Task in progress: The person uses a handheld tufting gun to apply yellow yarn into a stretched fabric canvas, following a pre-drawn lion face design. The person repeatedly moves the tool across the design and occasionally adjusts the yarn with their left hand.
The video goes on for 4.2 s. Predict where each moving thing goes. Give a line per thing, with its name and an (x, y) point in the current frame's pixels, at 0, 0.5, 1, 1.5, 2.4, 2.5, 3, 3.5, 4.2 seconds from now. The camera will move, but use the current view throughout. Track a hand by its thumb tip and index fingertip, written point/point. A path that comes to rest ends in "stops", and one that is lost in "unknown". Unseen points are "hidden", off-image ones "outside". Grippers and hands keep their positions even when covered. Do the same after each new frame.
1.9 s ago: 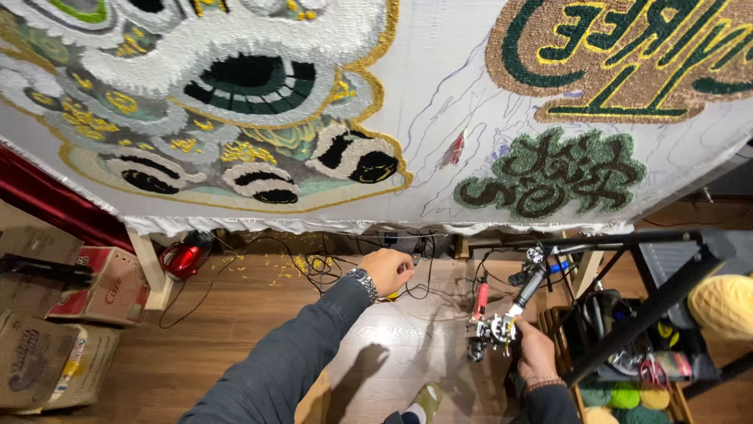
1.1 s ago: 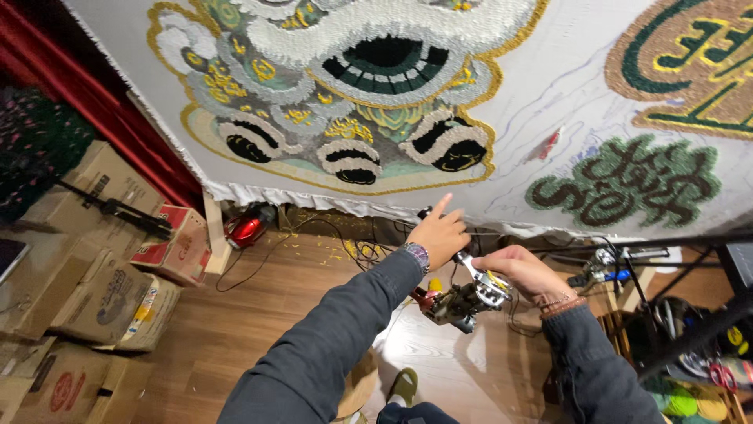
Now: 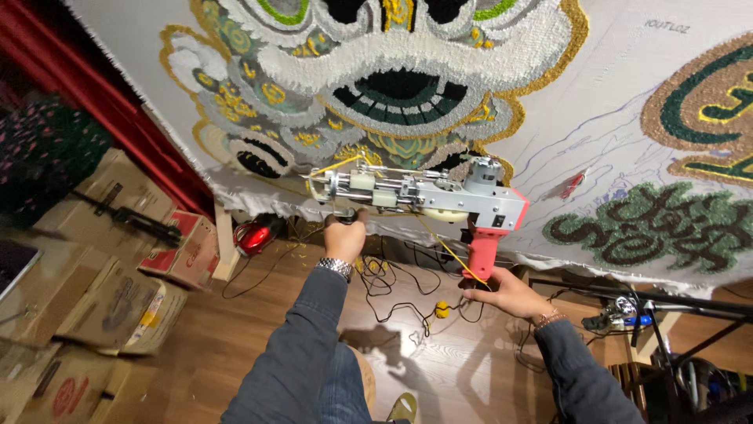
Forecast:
tufting gun with red handle: (447, 203) (428, 165) (448, 125) (480, 119) (489, 139) (484, 148) (476, 184) (491, 187) (482, 178)
yellow yarn strand: (456, 259) (454, 233) (413, 204) (414, 220) (379, 209) (379, 210) (378, 208) (381, 225) (377, 220)
left hand: (364, 210)/(348, 218) (353, 174)/(346, 178) (370, 146)/(369, 151) (387, 160)/(384, 154) (388, 151)/(382, 156) (383, 159)/(379, 160) (389, 169)/(392, 172) (402, 182)/(400, 186) (395, 177)/(394, 179)
right hand: (467, 296)/(466, 278) (476, 257)/(479, 259) (428, 253)/(429, 255) (426, 262)/(431, 268) (515, 334)/(516, 332) (555, 274)/(544, 269) (549, 220)/(500, 235) (549, 229)/(512, 235) (531, 215)/(509, 234)

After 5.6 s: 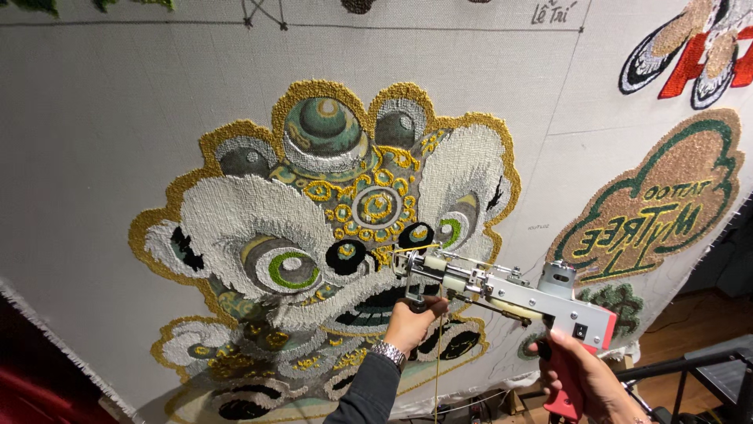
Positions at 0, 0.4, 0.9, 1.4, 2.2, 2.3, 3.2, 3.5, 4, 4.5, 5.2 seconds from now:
tufting gun with red handle: (520, 297) (516, 301) (514, 294) (516, 292) (512, 266) (509, 249) (476, 198) (475, 198) (478, 198) (485, 199) (487, 198)
yellow yarn strand: (438, 353) (433, 355) (436, 353) (434, 360) (430, 337) (425, 327) (396, 286) (396, 287) (398, 289) (401, 286) (401, 283)
left hand: (443, 306)/(444, 305) (440, 309)/(437, 312) (435, 309)/(433, 315) (437, 312)/(436, 314) (434, 292)/(430, 297) (428, 273)/(428, 275) (403, 211)/(400, 221) (403, 213)/(400, 221) stops
right hand: (554, 332)/(531, 352) (546, 335)/(534, 349) (544, 326)/(527, 341) (547, 324)/(527, 340) (547, 302)/(531, 317) (541, 286)/(529, 300) (493, 227)/(481, 246) (491, 227)/(480, 245) (495, 230)/(486, 248) (506, 229)/(494, 249) (508, 227)/(493, 248)

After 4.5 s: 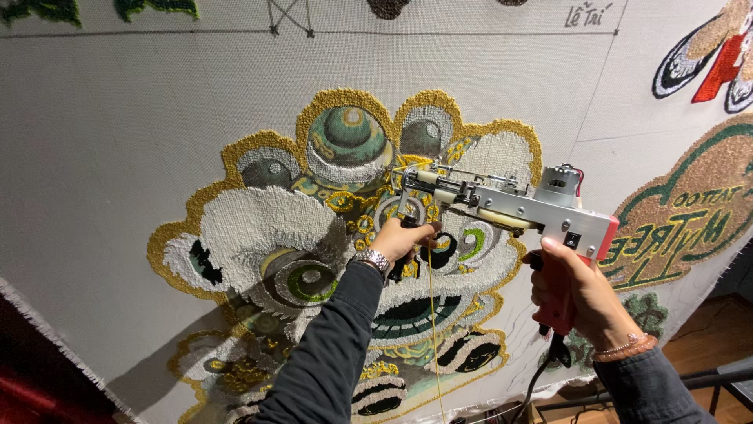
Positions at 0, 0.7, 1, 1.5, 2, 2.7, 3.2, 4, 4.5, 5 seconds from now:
tufting gun with red handle: (521, 210) (522, 209) (524, 208) (516, 196) (507, 196) (481, 192) (470, 191) (467, 190) (461, 188) (462, 185)
yellow yarn strand: (432, 300) (432, 298) (434, 299) (433, 294) (426, 294) (413, 289) (401, 285) (417, 281) (417, 277) (431, 277)
left hand: (435, 229)/(432, 233) (436, 228)/(431, 234) (437, 227)/(431, 234) (425, 219)/(422, 221) (421, 220)/(418, 221) (403, 205)/(408, 211) (400, 207)/(396, 212) (392, 197)/(386, 211) (378, 195)/(373, 208) (378, 191)/(373, 205)
right hand: (548, 242)/(533, 263) (550, 240)/(531, 261) (552, 239)/(530, 260) (543, 230)/(523, 252) (533, 231)/(513, 253) (491, 228)/(483, 245) (465, 228)/(457, 242) (463, 230)/(448, 242) (454, 226)/(447, 242) (455, 222)/(447, 239)

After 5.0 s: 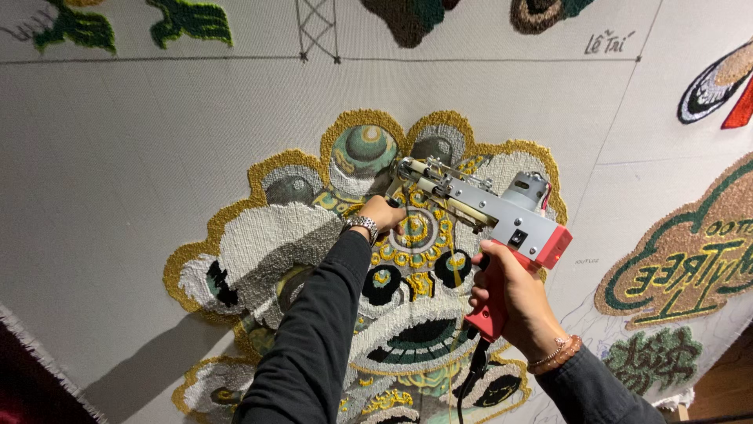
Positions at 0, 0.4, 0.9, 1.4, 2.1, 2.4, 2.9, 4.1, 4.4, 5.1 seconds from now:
tufting gun with red handle: (489, 208) (494, 206) (494, 202) (493, 203) (553, 211) (573, 219) (556, 223) (508, 210) (503, 208) (498, 204)
yellow yarn strand: (458, 300) (468, 301) (454, 298) (465, 297) (453, 308) (462, 311) (453, 316) (430, 309) (421, 307) (445, 306)
left hand: (402, 212)/(396, 226) (406, 209)/(397, 223) (407, 208)/(399, 219) (411, 208)/(407, 218) (466, 222)/(471, 220) (471, 235)/(477, 232) (460, 237)/(465, 244) (428, 228)/(426, 233) (422, 229)/(419, 234) (410, 213)/(407, 224)
right hand: (487, 245)/(478, 262) (490, 247)/(482, 261) (491, 244)/(489, 258) (489, 246)/(498, 261) (572, 259)/(562, 263) (597, 270)/(575, 268) (581, 269)/(549, 272) (518, 252)/(504, 261) (512, 249)/(497, 261) (501, 244)/(494, 257)

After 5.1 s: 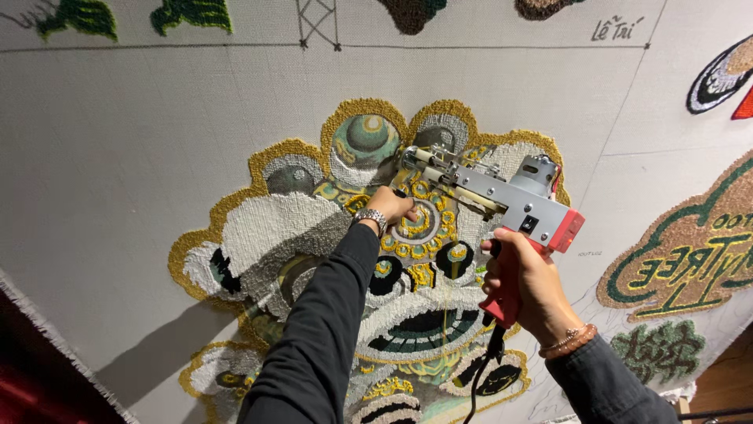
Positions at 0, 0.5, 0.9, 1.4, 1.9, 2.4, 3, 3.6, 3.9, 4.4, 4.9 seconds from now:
tufting gun with red handle: (499, 194) (508, 197) (546, 195) (572, 203) (554, 205) (511, 195) (501, 190) (521, 193) (564, 205) (584, 227) (597, 260)
yellow yarn strand: (445, 294) (465, 292) (459, 293) (463, 300) (453, 301) (443, 295) (454, 280) (460, 284) (450, 293) (479, 300) (495, 308)
left hand: (411, 202)/(409, 214) (419, 204)/(418, 214) (463, 206)/(467, 206) (472, 218)/(469, 227) (463, 217)/(456, 227) (440, 208)/(437, 212) (424, 193)/(419, 205) (450, 200)/(448, 194) (474, 210)/(476, 216) (466, 222)/(463, 217) (407, 167)/(401, 159)
right hand: (500, 233)/(493, 247) (508, 237)/(496, 248) (567, 238)/(537, 244) (597, 248)/(558, 252) (573, 246)/(542, 255) (518, 238)/(512, 246) (506, 228)/(500, 242) (529, 234)/(534, 247) (593, 251)/(557, 252) (608, 282)/(564, 274) (616, 314)/(572, 306)

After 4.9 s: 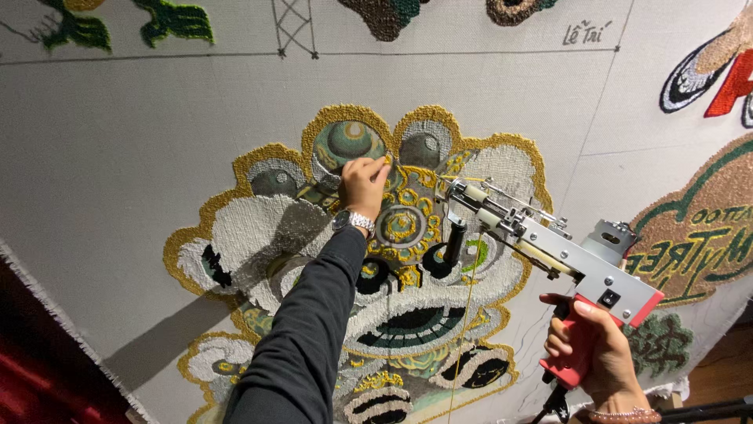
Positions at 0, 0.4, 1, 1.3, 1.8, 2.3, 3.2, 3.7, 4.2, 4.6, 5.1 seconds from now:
tufting gun with red handle: (565, 253) (567, 264) (564, 276) (564, 283) (555, 296) (554, 300) (531, 310) (536, 311) (540, 300) (544, 231) (531, 191)
yellow yarn strand: (468, 300) (472, 310) (472, 315) (471, 323) (462, 332) (458, 339) (432, 390) (441, 389) (431, 383) (436, 332) (416, 303)
left hand: (388, 165)/(382, 158) (380, 160)/(379, 162) (388, 175)/(388, 153) (389, 181)/(388, 140) (391, 181)/(391, 145) (387, 143)/(377, 145) (438, 319)/(440, 312) (438, 333)/(439, 338) (438, 324)/(439, 332) (444, 257)/(439, 260) (429, 208)/(422, 214)
right hand: (580, 305)/(542, 298) (581, 313)/(543, 305) (580, 327)/(545, 321) (580, 334)/(544, 328) (572, 349)/(538, 344) (572, 355)/(534, 347) (566, 356)/(530, 362) (570, 339)/(556, 353) (576, 329)/(547, 348) (578, 275)/(561, 283) (541, 236)/(519, 249)

